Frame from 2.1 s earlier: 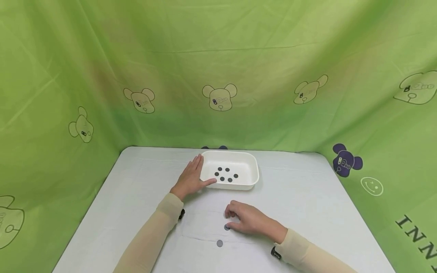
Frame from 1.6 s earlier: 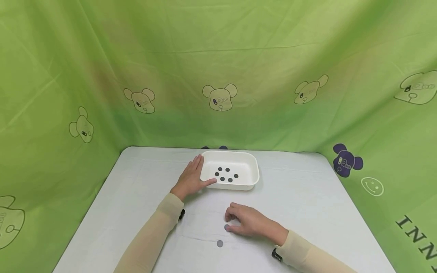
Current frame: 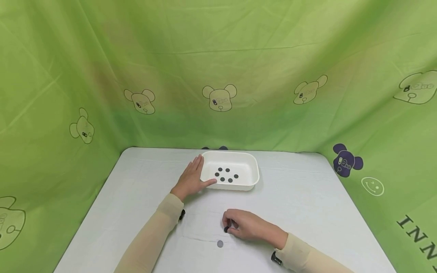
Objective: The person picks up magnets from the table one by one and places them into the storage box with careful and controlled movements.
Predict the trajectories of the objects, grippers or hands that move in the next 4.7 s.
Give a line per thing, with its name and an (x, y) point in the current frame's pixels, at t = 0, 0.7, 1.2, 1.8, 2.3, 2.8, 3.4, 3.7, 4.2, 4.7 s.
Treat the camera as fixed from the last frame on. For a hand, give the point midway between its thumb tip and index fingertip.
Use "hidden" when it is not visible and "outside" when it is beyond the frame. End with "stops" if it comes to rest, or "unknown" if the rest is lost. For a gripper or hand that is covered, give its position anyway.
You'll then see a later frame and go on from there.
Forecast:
dark round magnet: (226, 230) (226, 222) (229, 200) (231, 182) (234, 173) stops
right hand: (237, 230) (238, 222) (241, 201) (244, 182) (247, 173) (247, 169) stops

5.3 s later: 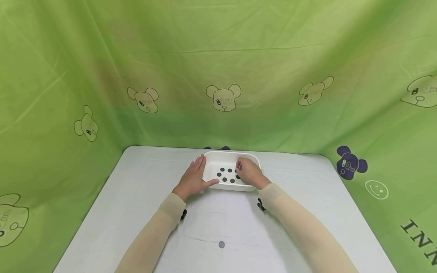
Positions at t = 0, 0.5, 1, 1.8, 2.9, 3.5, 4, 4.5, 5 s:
right hand: (249, 170) (248, 168) (247, 174) (244, 196) (233, 232) (231, 243) stops

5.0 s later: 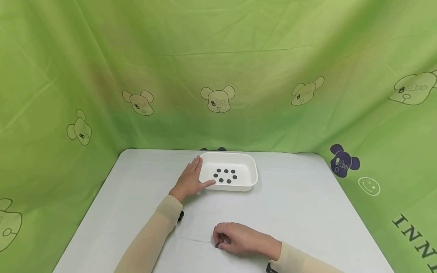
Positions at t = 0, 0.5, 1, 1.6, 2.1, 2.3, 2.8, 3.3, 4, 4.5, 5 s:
dark round magnet: (217, 245) (220, 221) (223, 202) (226, 186) (226, 177) stops
right hand: (229, 245) (232, 222) (235, 203) (239, 187) (238, 177) (238, 175) (240, 172) (239, 173) stops

